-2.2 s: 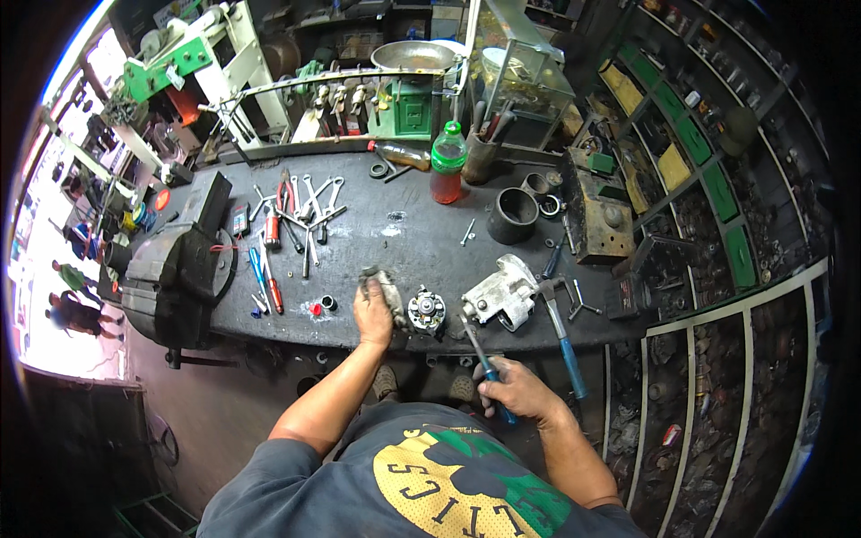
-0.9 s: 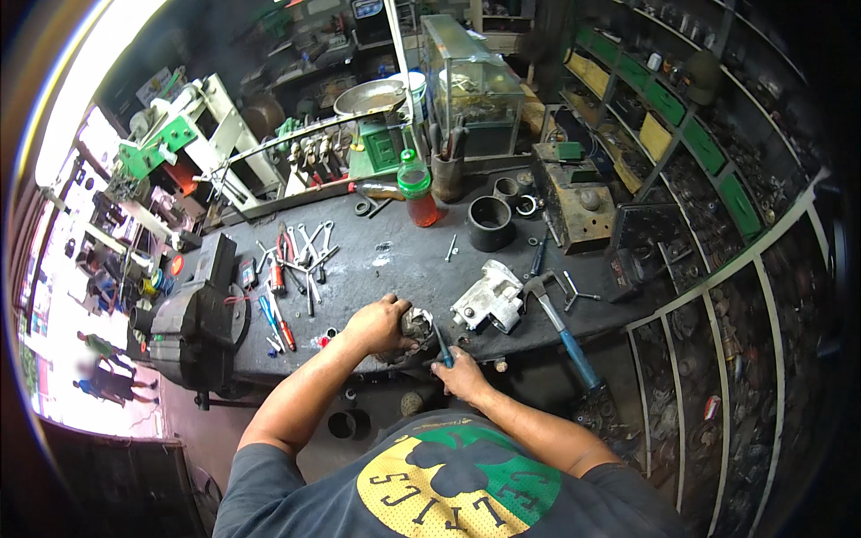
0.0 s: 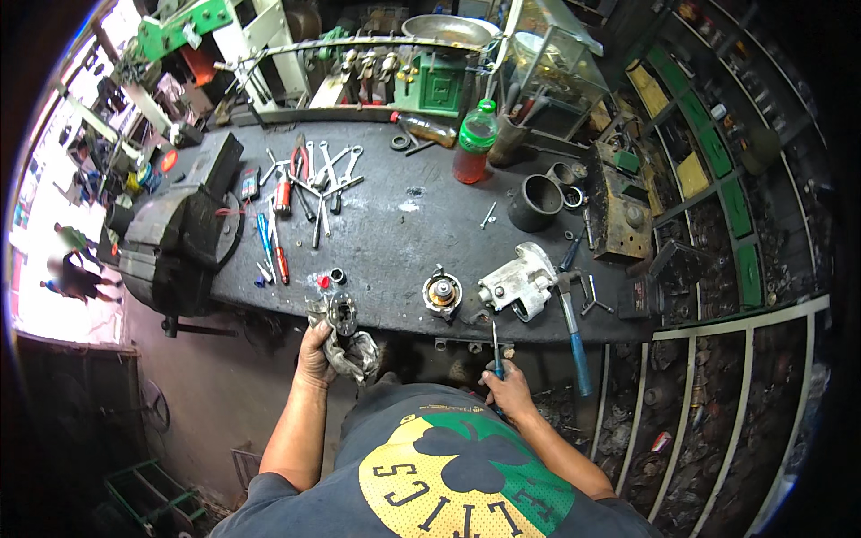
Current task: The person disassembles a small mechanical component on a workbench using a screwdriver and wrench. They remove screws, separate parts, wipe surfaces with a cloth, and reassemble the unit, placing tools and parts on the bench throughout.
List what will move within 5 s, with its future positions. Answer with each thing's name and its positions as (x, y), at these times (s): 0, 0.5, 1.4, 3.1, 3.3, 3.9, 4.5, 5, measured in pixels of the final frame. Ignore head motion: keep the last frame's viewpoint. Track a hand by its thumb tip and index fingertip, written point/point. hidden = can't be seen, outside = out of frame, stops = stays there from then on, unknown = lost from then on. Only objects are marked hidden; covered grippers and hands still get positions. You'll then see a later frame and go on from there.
dirty grey cloth rag: (354, 356) (351, 376) (401, 322) (381, 252) stops
blue-handled flat screwdriver: (498, 360) (489, 351) (513, 364) (520, 371) (517, 370) (505, 365) (504, 362) (533, 357)
round brush holder plate: (342, 315) (349, 325) (476, 335) (495, 345) (493, 347) (474, 340) (474, 333) (454, 283)
left hand: (321, 319)/(341, 307) (327, 318)/(365, 318) (414, 330)/(403, 283) (417, 326)/(413, 301) (461, 383)/(460, 328) (480, 365)/(465, 319) (484, 351)/(463, 308) (463, 304)/(450, 257)
right hand: (484, 372)/(487, 370) (481, 365)/(484, 361) (500, 337)/(479, 324) (509, 358)/(502, 339) (503, 354)/(495, 339) (487, 342)/(477, 338) (485, 342)/(476, 331) (512, 342)/(508, 329)

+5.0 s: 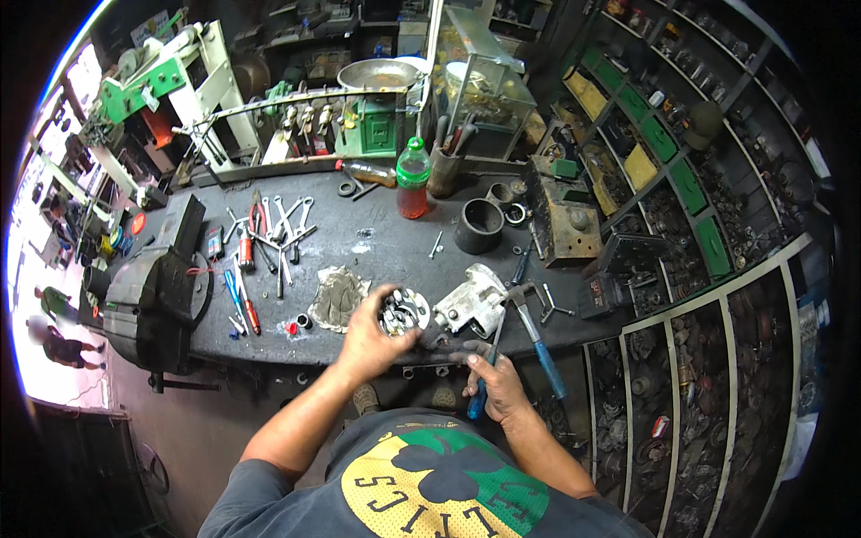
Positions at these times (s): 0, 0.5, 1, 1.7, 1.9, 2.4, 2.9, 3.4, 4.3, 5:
blue-handled flat screwdriver: (487, 367) (527, 399) (498, 385) (452, 361) (464, 376) (497, 383) (518, 267) (534, 255) stops
round brush holder plate: (404, 312) (411, 259) stops
left hand: (416, 331)/(397, 289) (411, 270)/(398, 239) (386, 317)/(391, 303) (381, 318)/(380, 305) (357, 318)/(355, 297) (373, 322)/(375, 304) (368, 343)/(365, 321) (380, 350)/(364, 310) (413, 353)/(395, 314) (391, 342)/(384, 300)
right hand: (468, 357)/(465, 347) (511, 388)/(513, 380) (462, 377)/(468, 370) (435, 349)/(437, 346) (446, 376)/(453, 370) (486, 388)/(496, 372) (528, 289)/(527, 265) (486, 322)/(488, 298) (403, 335)/(408, 315) (433, 298)/(439, 286)

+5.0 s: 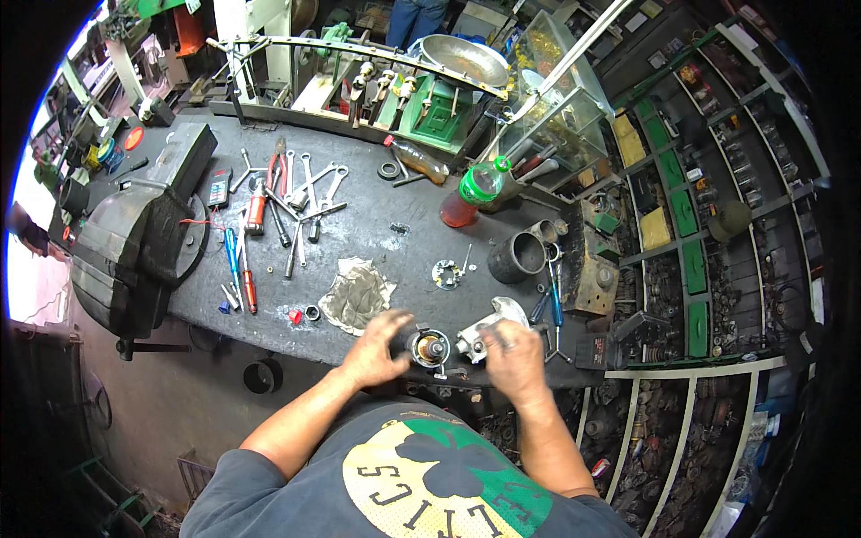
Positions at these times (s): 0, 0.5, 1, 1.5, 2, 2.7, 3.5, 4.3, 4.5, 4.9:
dirty grey cloth rag: (357, 293) (395, 311) (420, 316) (420, 350) (408, 283) (401, 240) hidden (409, 331) (429, 278) (411, 278)
motor armature with copper commutator: (432, 348) (432, 348) (441, 335) (451, 319) (464, 298) (409, 260) (416, 246) stops
cylindrical motor casing with pale rim: (428, 350) (429, 350) (429, 350) (429, 350) (429, 350) (429, 350) (425, 348) (425, 291) (450, 230) (439, 238)
left hand: (404, 355)/(407, 311) (382, 329)/(380, 308) (419, 356)/(424, 330) (417, 354)/(411, 334) (413, 283)/(407, 252) (406, 235)/(407, 214) (421, 372)/(389, 325) (422, 313)/(405, 273) (444, 254)/(424, 217) (410, 257)/(397, 218)
right hand: (475, 335)/(483, 323) (472, 372)/(476, 349) (439, 364)/(439, 326) (406, 358)/(409, 319) (474, 364)/(502, 313) (494, 416)/(535, 390) (507, 382)/(527, 340) (503, 416)/(531, 382) stops

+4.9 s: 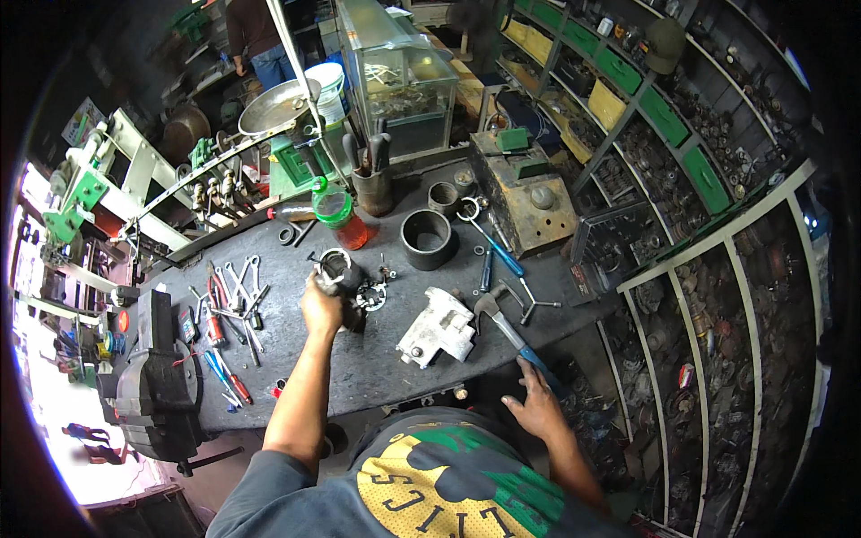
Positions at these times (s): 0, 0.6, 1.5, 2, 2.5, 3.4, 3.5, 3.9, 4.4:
dirty grey cloth rag: (351, 313) (339, 371) (383, 373) (411, 374) (365, 407) (319, 354) (319, 354) (319, 354) (323, 348)
silver aluminium starter housing: (437, 328) (437, 328) (505, 336) (510, 337) (427, 345) stops
wide black metal sleeve: (426, 239) (426, 239) (425, 237) (422, 328) hidden hidden hidden hidden hidden
Y-shaped socket wrench: (534, 301) (534, 301) (534, 301) (534, 301) (534, 301) (534, 305) (531, 301) (528, 304) (505, 315)
left hand: (341, 296)/(313, 271) (376, 405)/(350, 369) (437, 280)/(414, 243) (425, 359)/(404, 344) (373, 417)/(357, 401) (356, 398)/(339, 372) (364, 405)/(347, 378) (376, 418)/(352, 398) (316, 366)/(303, 349)
right hand: (503, 399)/(521, 358) (453, 366)/(479, 303) (540, 344)/(537, 334) (543, 346)/(533, 332) (462, 333)/(456, 321) (535, 320)/(533, 308) (534, 311)/(530, 302) (527, 309)/(523, 302) (517, 307)/(502, 299)

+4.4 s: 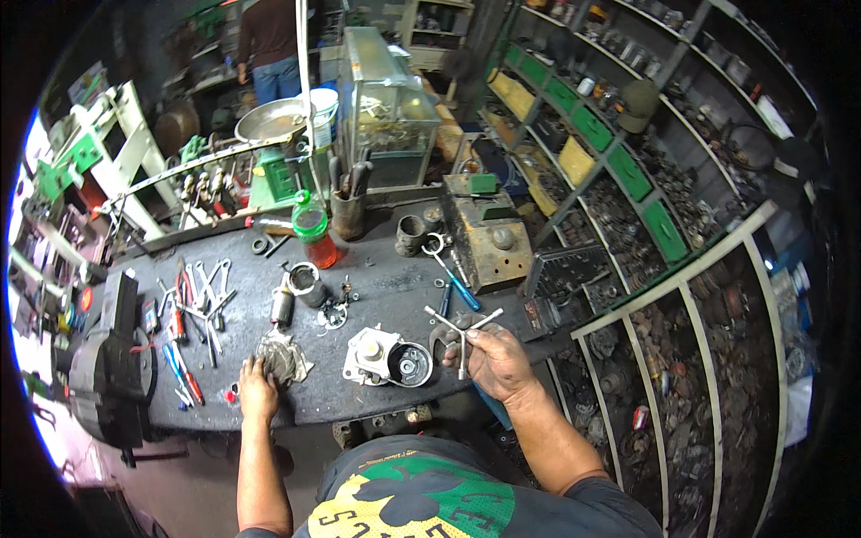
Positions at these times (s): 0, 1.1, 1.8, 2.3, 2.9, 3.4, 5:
dirty grey cloth rag: (282, 358) (360, 349) (360, 346) (354, 347) (359, 353) (355, 353) (277, 505)
silver aluminium starter housing: (387, 358) (394, 354) (398, 354) (398, 355) (404, 355) (405, 355) (382, 360)
Y-shaped socket wrench: (463, 334) (403, 300) (420, 310) (412, 304) (403, 297) (404, 303) hidden
left hand: (274, 376)/(262, 358) (394, 355)/(363, 321) (397, 357)/(376, 323) (402, 354)/(377, 321) (405, 338)/(382, 315) (404, 342)/(380, 318) (401, 536)/outside
right hand: (474, 331)/(461, 323) (415, 330)/(410, 319) (418, 320)/(403, 285) (423, 331)/(420, 327) (408, 327)/(408, 304) (408, 323)/(408, 307) (297, 256)/(319, 242)

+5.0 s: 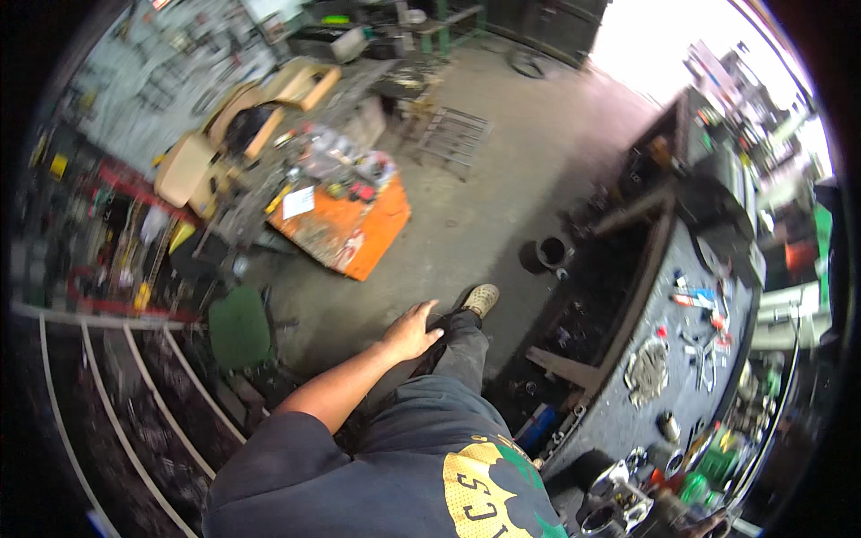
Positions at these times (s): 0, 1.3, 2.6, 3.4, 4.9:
dirty grey cloth rag: (647, 371) (647, 371) (684, 404) (683, 537) (726, 533)
Y-shaped socket wrench: hidden (593, 434) (647, 529) hidden outside
left hand: (440, 330)/(434, 298) (319, 284)/(323, 265) (638, 368)/(647, 365) (599, 495)/(619, 507) (649, 506)/(634, 508)
right hand: (723, 512)/(712, 518) (579, 444)/(594, 434) (625, 534)/(629, 535) (613, 523)/(621, 520) outside/(634, 529)

